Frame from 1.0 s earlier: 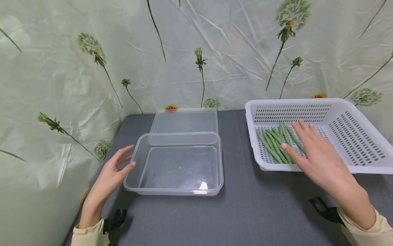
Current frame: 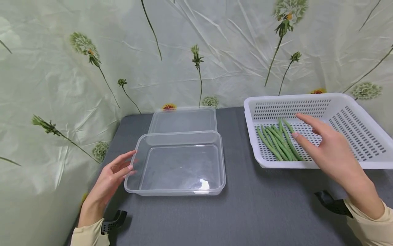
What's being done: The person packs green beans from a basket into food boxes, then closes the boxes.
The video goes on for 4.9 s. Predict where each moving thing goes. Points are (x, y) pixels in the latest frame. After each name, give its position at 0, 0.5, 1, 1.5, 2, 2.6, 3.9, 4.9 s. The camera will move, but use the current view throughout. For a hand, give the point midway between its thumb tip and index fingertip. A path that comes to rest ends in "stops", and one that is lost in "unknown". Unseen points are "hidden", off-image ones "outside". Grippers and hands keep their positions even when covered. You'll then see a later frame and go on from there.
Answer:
green bean: (283, 143) (283, 143) (283, 143) (283, 143) (283, 143) (285, 144) (285, 140) (290, 133)
right hand: (295, 126) (303, 122) (298, 124) (289, 123) (280, 127) (280, 135) (276, 127) (276, 117)

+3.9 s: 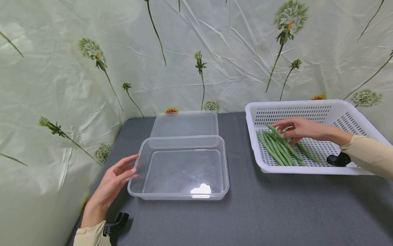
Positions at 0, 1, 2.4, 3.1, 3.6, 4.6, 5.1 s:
green bean: (286, 144) (291, 136) (240, 136) (206, 153) (199, 162) (194, 172) (194, 172)
right hand: (277, 132) (277, 121) (236, 124) (203, 141) (193, 149) (207, 148) (237, 144)

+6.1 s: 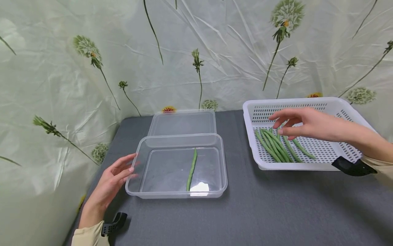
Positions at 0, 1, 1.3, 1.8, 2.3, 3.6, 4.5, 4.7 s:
green bean: (278, 144) (278, 144) (279, 144) (282, 143) (285, 137) (294, 124) (280, 127) (273, 131)
right hand: (274, 127) (273, 132) (272, 136) (273, 136) (275, 129) (286, 110) (277, 111) (269, 115)

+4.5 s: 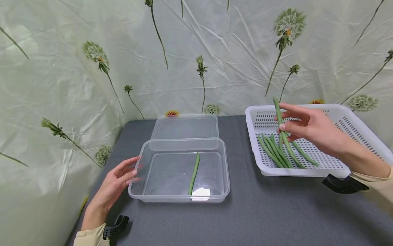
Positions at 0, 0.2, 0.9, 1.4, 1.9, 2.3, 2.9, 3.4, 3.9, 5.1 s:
green bean: (282, 132) (275, 136) (240, 153) (220, 159) (209, 160) (203, 163) (198, 174) stops
right hand: (279, 116) (272, 120) (237, 141) (217, 150) (205, 148) (196, 154) (197, 154) (198, 158) (202, 161) (239, 148)

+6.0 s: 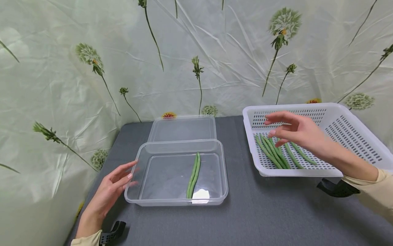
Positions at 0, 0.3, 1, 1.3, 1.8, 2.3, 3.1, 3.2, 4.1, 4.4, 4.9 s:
green bean: (275, 152) (275, 152) (275, 152) (275, 152) (275, 152) (275, 152) (275, 152) (275, 152) (278, 144) (285, 142) (289, 139)
right hand: (268, 126) (272, 123) (276, 132) (277, 136) (276, 142) (272, 142) (268, 146) (268, 146) (272, 138) (274, 133) (280, 128)

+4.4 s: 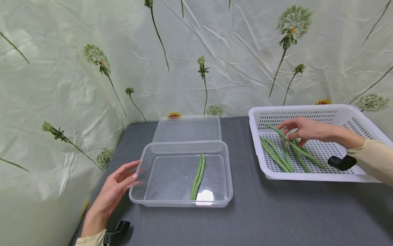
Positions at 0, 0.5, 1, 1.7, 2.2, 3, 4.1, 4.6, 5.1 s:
green bean: (293, 144) (298, 141) (299, 140) (291, 140) (277, 142) (250, 156) (213, 165) (214, 169) (207, 175)
right hand: (281, 134) (288, 130) (291, 127) (285, 124) (274, 128) (249, 143) (211, 149) (208, 157) (207, 162)

